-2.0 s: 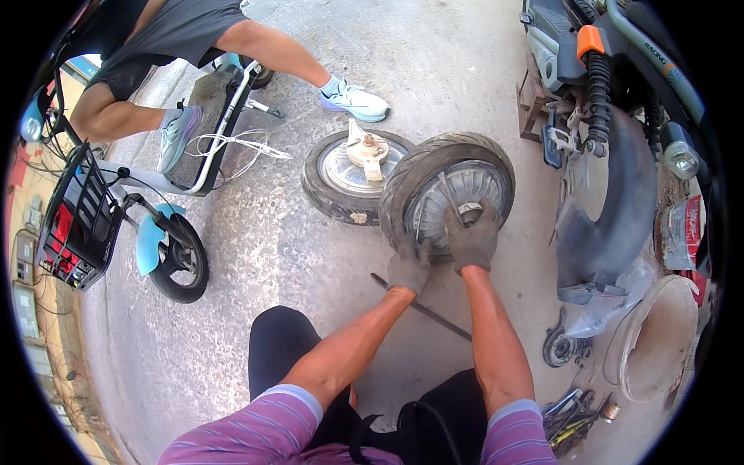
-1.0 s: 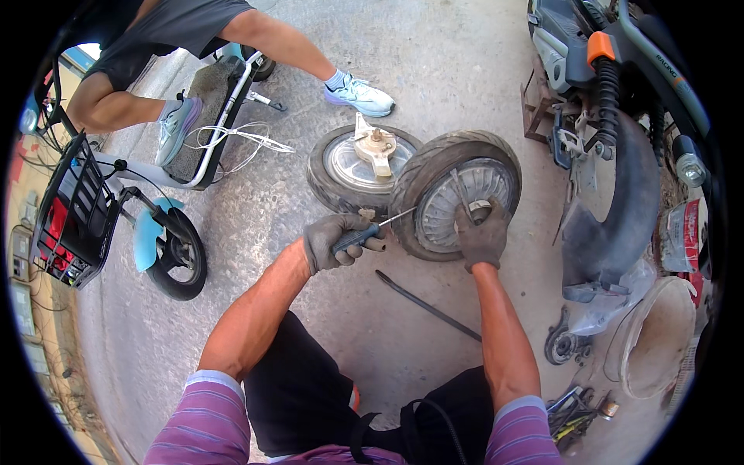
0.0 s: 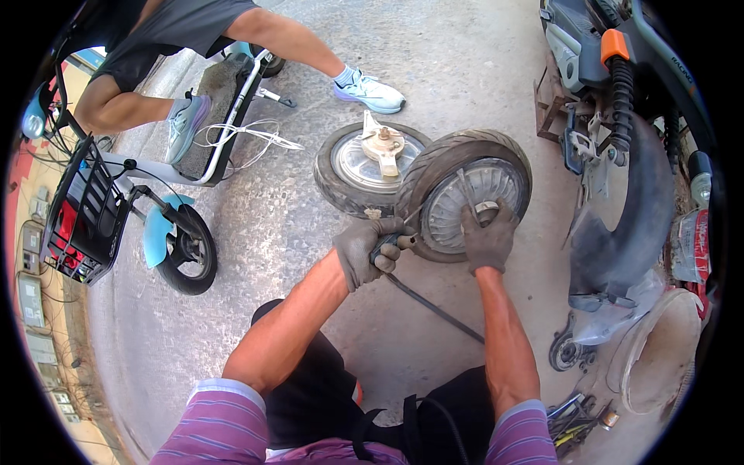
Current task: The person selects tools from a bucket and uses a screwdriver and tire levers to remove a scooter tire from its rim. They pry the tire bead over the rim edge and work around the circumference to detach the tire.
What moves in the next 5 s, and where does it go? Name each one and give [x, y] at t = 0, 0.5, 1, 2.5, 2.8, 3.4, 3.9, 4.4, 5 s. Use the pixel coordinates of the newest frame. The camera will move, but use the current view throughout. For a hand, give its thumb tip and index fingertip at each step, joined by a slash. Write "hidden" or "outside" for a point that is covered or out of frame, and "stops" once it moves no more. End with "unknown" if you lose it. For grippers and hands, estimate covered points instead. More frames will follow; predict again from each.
scooter hub-motor wheel with worn black tire: [464, 195] [463, 196] [461, 195] [467, 194] [464, 192] [460, 210] [446, 227] stops
blue-handled flat screwdriver: [395, 231] [417, 245] [407, 234] [459, 255] [449, 260] [428, 158] [393, 200] [370, 191] [435, 259]
red-handled metal prying tool: [470, 199] [471, 201] [467, 196] [472, 195] [467, 193] [446, 234] [430, 258] [430, 261] hidden
left hand: [398, 222]/[408, 232] [418, 249]/[424, 252] [409, 226]/[420, 238] [470, 266]/[462, 268] [457, 278]/[447, 286] [425, 174]/[416, 160] [399, 213]/[389, 198] [381, 207]/[374, 203] [451, 270]/[427, 277]
right hand: [466, 211]/[501, 200] [467, 211]/[502, 199] [466, 208]/[501, 198] [470, 208]/[504, 198] [466, 206]/[499, 195] [443, 240]/[485, 223] [430, 271]/[474, 241] [436, 274]/[472, 244] [446, 278]/[475, 244]

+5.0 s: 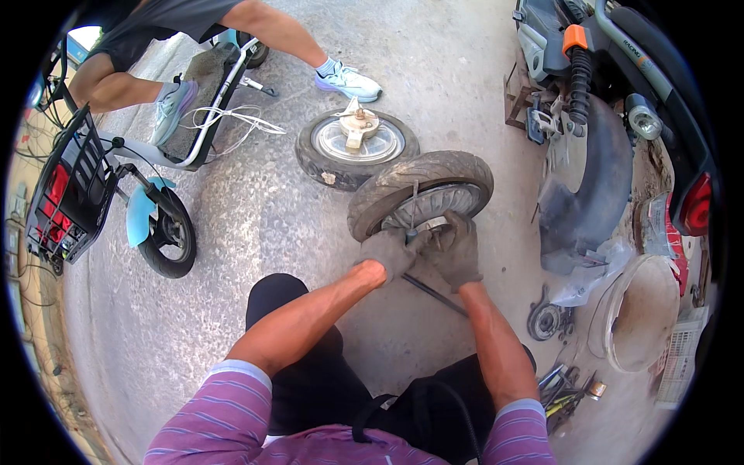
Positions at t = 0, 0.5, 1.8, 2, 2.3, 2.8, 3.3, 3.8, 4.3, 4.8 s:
blue-handled flat screwdriver: [412, 226] [408, 226] [441, 219] [441, 217] [447, 221] [473, 208] [453, 168] [458, 180] [451, 189] [448, 184]
red-handled metal prying tool: hidden hidden [405, 225] [407, 224] [416, 227] [416, 222] [423, 222] stops
left hand: [428, 234]/[405, 245] [432, 235]/[420, 233] [438, 230]/[432, 235] [438, 227]/[438, 231] [443, 229]/[447, 228] [439, 226]/[444, 227] [444, 229]/[449, 229] stops
right hand: [422, 246]/[448, 212] [407, 258]/[438, 214] [443, 242]/[449, 224] [443, 243]/[448, 227] [445, 244]/[449, 231] [485, 232]/[488, 208] [471, 174]/[478, 167] [465, 191]/[475, 185] [453, 200]/[466, 197] [448, 205]/[454, 206]

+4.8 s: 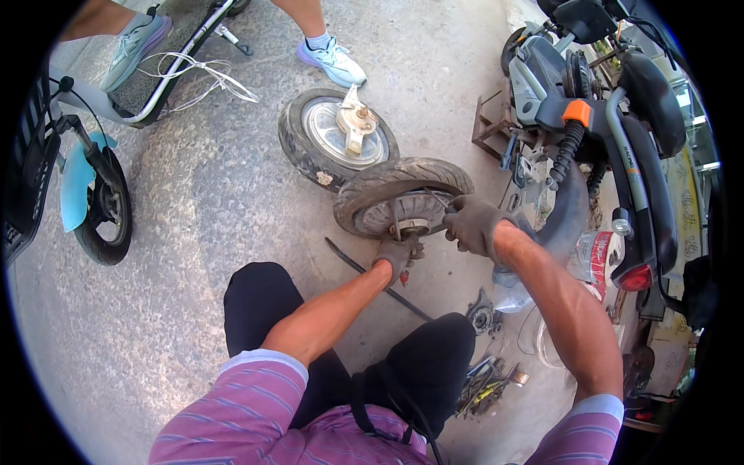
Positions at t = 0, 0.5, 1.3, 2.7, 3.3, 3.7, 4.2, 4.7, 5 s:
scooter hub-motor wheel with worn black tire: [403, 199] [408, 197] [408, 197] [405, 198] [403, 188] [405, 191] [405, 190] [423, 201] [422, 202]
blue-handled flat screwdriver: [445, 206] [426, 233] [476, 212] [453, 214] [433, 219] [439, 225] [439, 218] [414, 226] [432, 223]
red-handled metal prying tool: [398, 228] [400, 224] [399, 225] [396, 227] [395, 219] [396, 222] [394, 223] [389, 246] [389, 246]
left hand: [417, 236]/[415, 235] [414, 229]/[414, 227] [420, 233]/[420, 232] [418, 236]/[412, 236] [415, 225]/[404, 221] [418, 227]/[412, 237] [413, 235]/[400, 234] [441, 151]/[412, 147] [437, 156]/[407, 161]
right hand: [444, 226]/[445, 226] [417, 241]/[429, 225] [486, 227]/[480, 211] [450, 224]/[451, 214] [423, 226]/[435, 214] [437, 226]/[446, 212] [432, 230]/[439, 222] [403, 237]/[421, 222] [429, 236]/[438, 219]

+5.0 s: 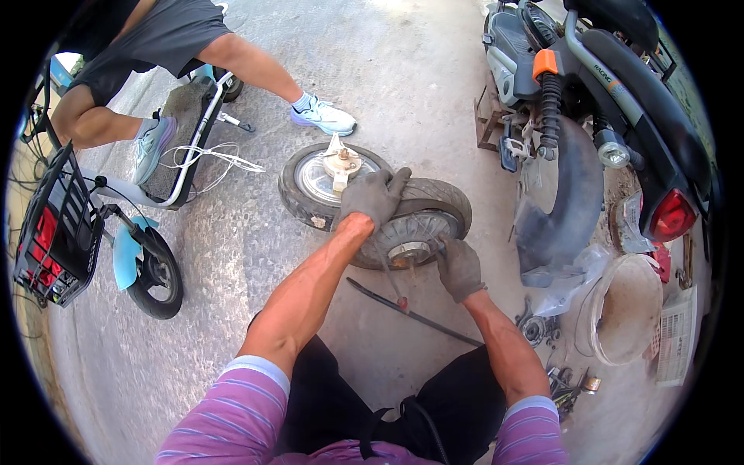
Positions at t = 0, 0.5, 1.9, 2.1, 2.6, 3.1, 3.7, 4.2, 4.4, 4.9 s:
scooter hub-motor wheel with worn black tire: [409, 222] [405, 224] [399, 222] [403, 222] [397, 221] [394, 227] stops
blue-handled flat screwdriver: [437, 241] [460, 246] [453, 241] [449, 256] [448, 264] [493, 252] [470, 229] [464, 239] [460, 245] [428, 262]
left hand: [404, 172]/[386, 187] [402, 178]/[386, 191] [407, 188]/[388, 198] [410, 184]/[392, 195] [405, 185]/[389, 193] [390, 191]/[377, 194] [371, 201]/[363, 200] [373, 200]/[364, 203] [379, 197]/[368, 202] [384, 195]/[372, 198]
right hand: [438, 254]/[441, 234] [470, 266]/[466, 239] [453, 252]/[453, 251] [439, 266]/[442, 264] [438, 270]/[445, 272] [494, 266]/[497, 248] [475, 234]/[476, 233] [467, 241]/[469, 241] [461, 251]/[464, 248] [420, 263]/[428, 258]

